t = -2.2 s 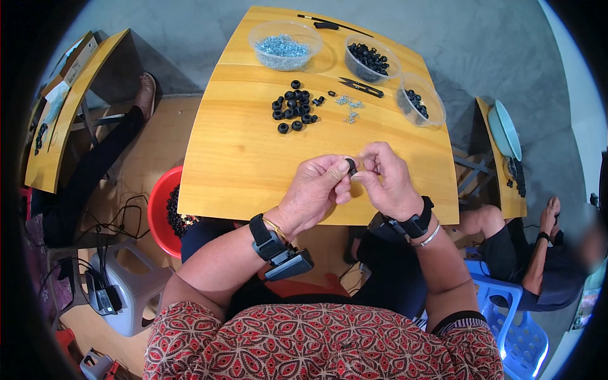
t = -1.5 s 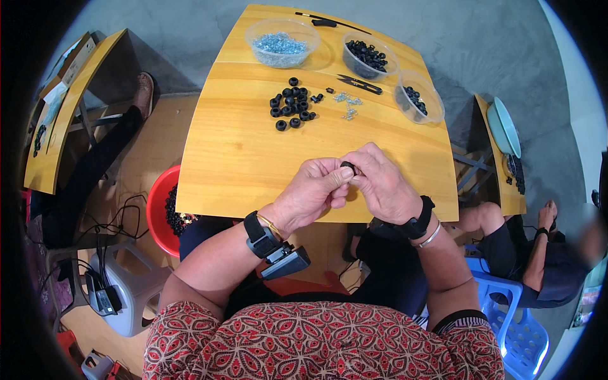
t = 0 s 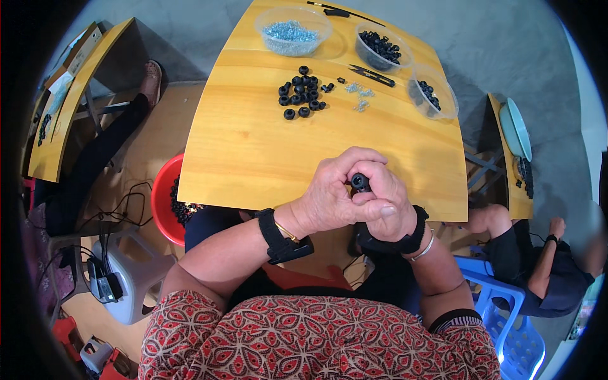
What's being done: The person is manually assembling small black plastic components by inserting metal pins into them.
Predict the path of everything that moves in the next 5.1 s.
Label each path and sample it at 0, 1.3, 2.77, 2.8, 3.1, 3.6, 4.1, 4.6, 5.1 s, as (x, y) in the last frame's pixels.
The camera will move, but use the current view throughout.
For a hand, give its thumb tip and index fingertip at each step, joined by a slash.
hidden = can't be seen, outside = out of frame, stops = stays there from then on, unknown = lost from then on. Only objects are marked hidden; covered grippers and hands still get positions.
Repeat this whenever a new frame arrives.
black plastic cord lock assembly: (359, 181) (375, 161) (375, 164) (375, 164) (373, 167) (371, 168) (370, 166) stops
left hand: (386, 217)/(379, 162) (362, 158)/(372, 162) (370, 162)/(375, 170) (369, 162)/(375, 170) (371, 170)/(376, 172) (370, 170)/(374, 178) (367, 167)/(374, 178) (368, 171)/(368, 184) (365, 164)/(363, 184)
right hand: (353, 198)/(354, 179) (368, 179)/(373, 173) (379, 181)/(385, 176) (379, 181)/(385, 176) (377, 184)/(384, 181) (375, 186)/(385, 184) (375, 184)/(384, 180) (374, 187)/(382, 182) (369, 197)/(379, 171)

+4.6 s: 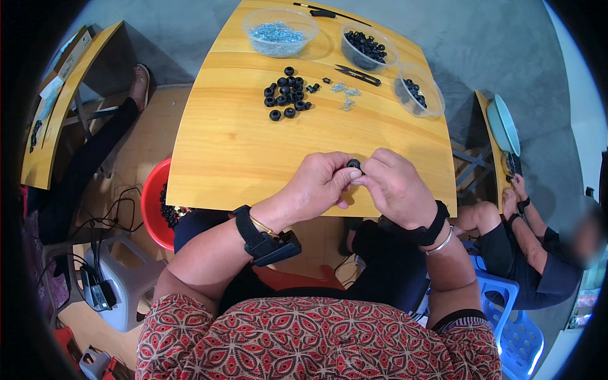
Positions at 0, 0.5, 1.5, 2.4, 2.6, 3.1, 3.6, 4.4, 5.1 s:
black plastic cord lock assembly: (353, 165) (352, 164) (356, 169) (366, 175) (364, 179) (365, 180) (380, 167) (368, 166) (380, 186)
left hand: (354, 169)/(355, 183) (352, 162)/(350, 182) (354, 167)/(363, 181) (376, 231)/(372, 131) (387, 226)/(386, 154) (389, 209)/(386, 165) (368, 166)/(365, 144) (365, 164)/(366, 182) (403, 228)/(396, 155)
right hand: (361, 185)/(369, 180) (356, 195)/(365, 169) (350, 185)/(344, 153) (350, 193)/(357, 164) (349, 195)/(356, 168) (354, 195)/(359, 172) (366, 179)/(371, 153) (363, 181)/(353, 158) (361, 202)/(367, 176)

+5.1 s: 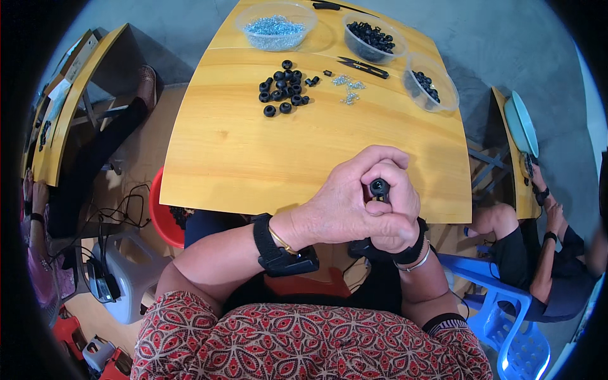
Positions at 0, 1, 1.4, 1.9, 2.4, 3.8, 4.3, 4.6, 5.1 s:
black plastic cord lock assembly: (379, 188) (381, 186) (389, 170) (381, 161) (380, 167) hidden hidden hidden hidden
round black plastic housing: (287, 65) (287, 65) (287, 65) (287, 65) (287, 65) (287, 65) (287, 65) (287, 65) (298, 82)
left hand: (404, 238)/(400, 152) (404, 220)/(400, 173) (379, 154)/(386, 151) (369, 159)/(378, 159) (371, 167)/(373, 165) (347, 147)/(357, 155) (342, 150)/(353, 160) (342, 152)/(353, 163) (345, 154)/(354, 164)
right hand: (356, 207)/(364, 177) (370, 196)/(366, 179) (394, 181)/(380, 154) (407, 154)/(390, 150) (387, 168)/(385, 162) (408, 98)/(409, 89) (338, 78)/(337, 68) (322, 77)/(314, 65) (312, 93)/(295, 80)

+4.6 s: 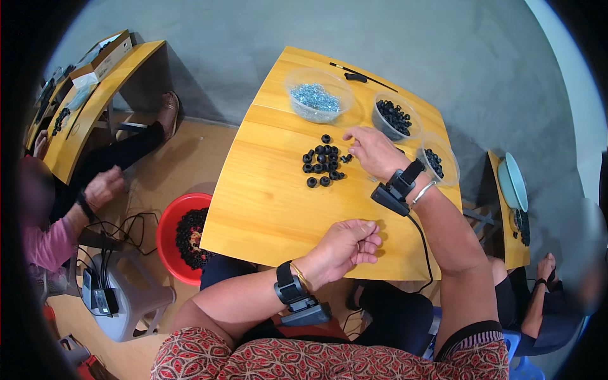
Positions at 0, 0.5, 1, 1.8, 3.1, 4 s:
round black plastic housing: (326, 139) (335, 156) (344, 154) (375, 221) hidden (375, 223)
left hand: (370, 223)/(377, 232) (372, 225)/(377, 233) (373, 225)/(379, 233) (361, 213)/(378, 222) (363, 221)/(373, 219) (367, 215)/(386, 214)
right hand: (354, 153)/(348, 140) (345, 167)/(331, 152) (351, 159)/(344, 151) (382, 222)/(375, 214) (407, 197)/(405, 192) (394, 212)/(395, 211)

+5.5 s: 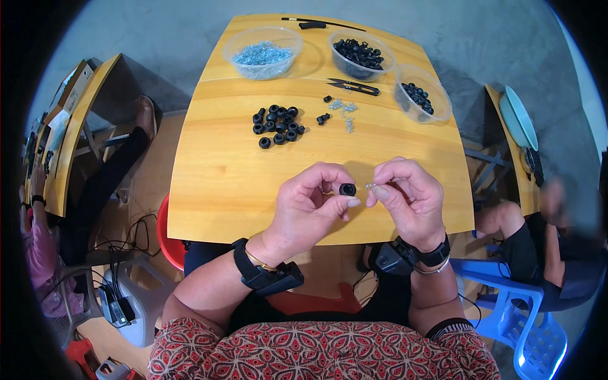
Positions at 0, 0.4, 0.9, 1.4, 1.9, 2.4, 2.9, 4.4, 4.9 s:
round black plastic housing: (348, 190) (347, 191) (348, 192) (345, 189) (349, 189) (352, 188) (339, 171) (345, 185) (346, 184)
small black plastic plunger: (328, 99) (328, 99) (328, 99) (328, 99) (328, 99) (328, 99) (325, 79) (367, 178) (363, 180)
small silver metal spring: (369, 186) (354, 191) (352, 192) (353, 191) (354, 189) (355, 187) (342, 170) (348, 184) (349, 184)
left hand: (354, 202)/(351, 183) (351, 200)/(348, 187) (349, 202)/(353, 190) (348, 197)/(351, 189) (350, 194)/(353, 187) (353, 199)/(356, 187) (343, 182)/(343, 171) (348, 192)/(351, 179) (347, 193)/(349, 180)
right hand: (376, 191)/(378, 181) (363, 194)/(362, 189) (363, 193)/(356, 185) (355, 203)/(347, 195) (352, 205)/(345, 190) (348, 101)/(346, 97) (334, 88)/(334, 87) (374, 179)/(366, 171) (364, 185)/(357, 177)

